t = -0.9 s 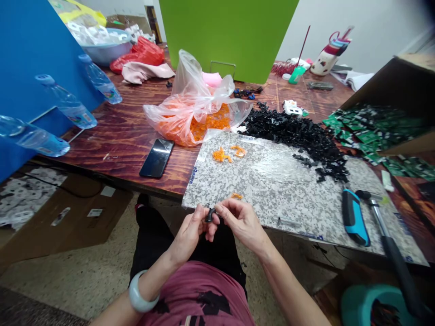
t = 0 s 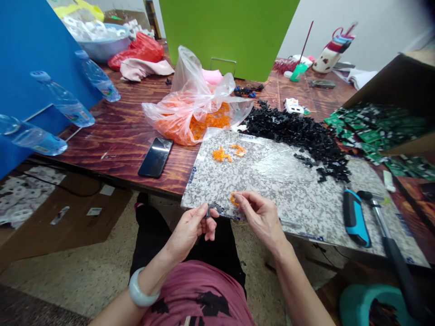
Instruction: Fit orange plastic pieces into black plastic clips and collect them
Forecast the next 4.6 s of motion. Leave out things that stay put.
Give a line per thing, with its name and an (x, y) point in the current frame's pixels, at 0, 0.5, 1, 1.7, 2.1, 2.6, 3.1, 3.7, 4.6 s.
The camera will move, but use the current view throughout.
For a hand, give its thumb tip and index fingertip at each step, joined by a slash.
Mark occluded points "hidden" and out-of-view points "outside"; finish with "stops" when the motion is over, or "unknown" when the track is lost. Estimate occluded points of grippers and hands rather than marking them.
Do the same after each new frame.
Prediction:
black plastic clip: (213, 209) (215, 210) (215, 210) (217, 223) (215, 213) (215, 208) (211, 202) (210, 202) (215, 204)
left hand: (210, 204)/(218, 217) (211, 205)/(217, 217) (212, 207)/(217, 218) (218, 211)/(229, 220) (210, 203)/(218, 204) (210, 202)/(214, 201) (206, 198)/(209, 199) (206, 200)/(212, 194) (215, 208)/(221, 201)
right hand: (238, 198)/(233, 200) (227, 208)/(222, 208) (224, 209)/(219, 210) (226, 210)/(218, 210) (219, 220)/(218, 209) (219, 210)/(218, 205) (214, 218)/(211, 215) (225, 210)/(216, 201) (218, 213)/(214, 215)

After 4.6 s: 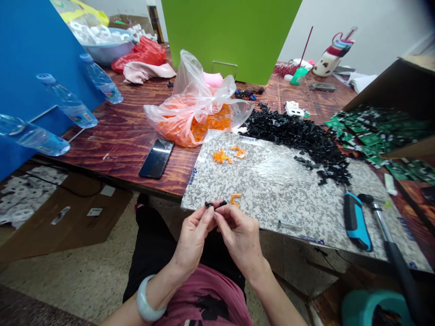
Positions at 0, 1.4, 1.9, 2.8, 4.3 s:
black plastic clip: (215, 206) (218, 212) (219, 214) (219, 211) (213, 230)
left hand: (215, 209)/(221, 202) (219, 215)/(225, 211) (220, 217)/(226, 214) (219, 215)/(225, 212) (217, 228)/(218, 242)
right hand: (217, 215)/(213, 216) (215, 222)/(214, 233) (216, 222)/(214, 236) (217, 220)/(215, 232) (219, 237)/(219, 234)

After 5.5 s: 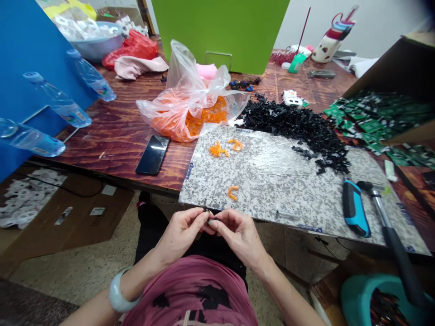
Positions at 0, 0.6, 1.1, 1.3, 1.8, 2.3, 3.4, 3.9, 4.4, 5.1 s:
black plastic clip: (210, 216) (209, 203) (216, 223) (218, 230) (211, 211) (212, 215) (208, 205) (207, 206) (209, 214) (232, 230)
orange U-shaped plastic piece: (232, 193) (232, 193) (232, 193) (232, 193) (232, 193) (232, 193) (210, 205) (209, 207) (210, 216) (232, 232)
left hand: (210, 215)/(215, 223) (211, 211)/(217, 209) (215, 227)/(216, 239) (215, 235)/(216, 252) (209, 211)/(214, 225) (213, 218)/(215, 233) (208, 211)/(215, 219) (206, 214)/(211, 223) (205, 222)/(209, 233) (226, 237)/(231, 245)
right hand: (211, 223)/(213, 226) (214, 219)/(211, 224) (220, 225)/(216, 224) (223, 231)/(219, 235) (236, 191)/(229, 188) (213, 213)/(214, 221) (217, 208)/(215, 208) (216, 210)/(214, 209) (210, 218)/(207, 213) (232, 237)/(230, 234)

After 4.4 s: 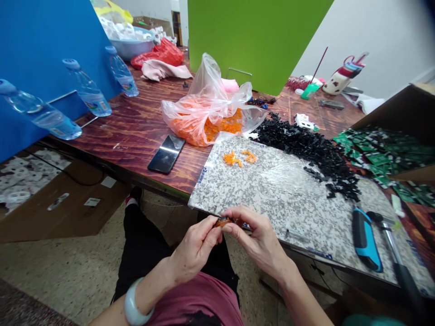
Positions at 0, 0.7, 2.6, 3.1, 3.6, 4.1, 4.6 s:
black plastic clip: (223, 221) (246, 242) hidden hidden hidden hidden hidden
orange U-shaped plastic piece: (223, 223) (243, 244) hidden hidden hidden hidden hidden
black plastic clip: hidden hidden hidden (329, 187) (323, 188) (252, 200) (236, 206)
left hand: (218, 229)/(221, 242) (238, 248)/(242, 258) unknown
right hand: (226, 225)/(222, 219) (247, 249)/(244, 245) (344, 192)/(348, 184) (344, 189)/(337, 189) (321, 191)/(318, 190) (260, 214)/(253, 211) (283, 189)/(282, 193)

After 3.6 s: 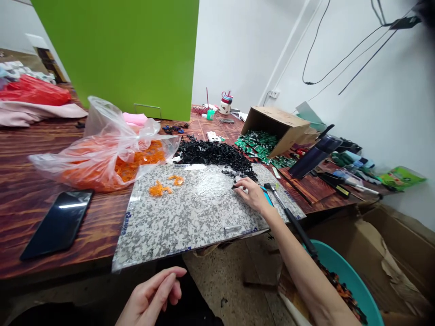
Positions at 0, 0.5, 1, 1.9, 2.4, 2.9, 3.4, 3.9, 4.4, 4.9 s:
black plastic clip: (235, 187) (178, 229) (166, 244) (171, 249) (173, 247) (170, 247) (174, 255) (169, 272) (171, 265) (168, 261)
right hand: (236, 189)/(234, 188) (189, 238)/(182, 239) (212, 200)/(213, 203) (180, 259)/(177, 268) (180, 260)/(180, 270) (178, 261)/(176, 263) (185, 258)/(182, 258) (177, 277)/(182, 271) (176, 274)/(180, 259) (176, 271)/(178, 270)

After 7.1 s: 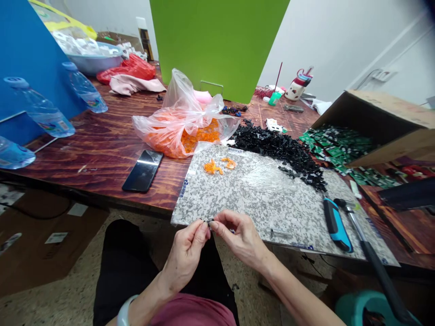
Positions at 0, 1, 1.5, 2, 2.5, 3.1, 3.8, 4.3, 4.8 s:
black plastic clip: (210, 222) (194, 232) (199, 225) (195, 225) (208, 228) (208, 229) (210, 236) (213, 242) (214, 241)
orange U-shaped plastic piece: (228, 163) (235, 183) (230, 206) (227, 211) (211, 231) (208, 232) (210, 239) (212, 245) (213, 244)
left hand: (208, 226)/(208, 243) (187, 227)/(194, 244) (195, 226)/(199, 239) (188, 224)/(197, 237) (208, 237)/(211, 245) (208, 237)/(211, 249) (208, 245)/(214, 253) (209, 250)/(216, 261) (211, 249)/(213, 262)
right hand: (212, 224)/(215, 233) (233, 184)/(237, 184) (234, 199)/(234, 198) (232, 205)/(233, 209) (223, 232)/(218, 230) (220, 233)/(215, 232) (215, 241)/(210, 236) (216, 246)/(213, 247) (217, 248)/(214, 245)

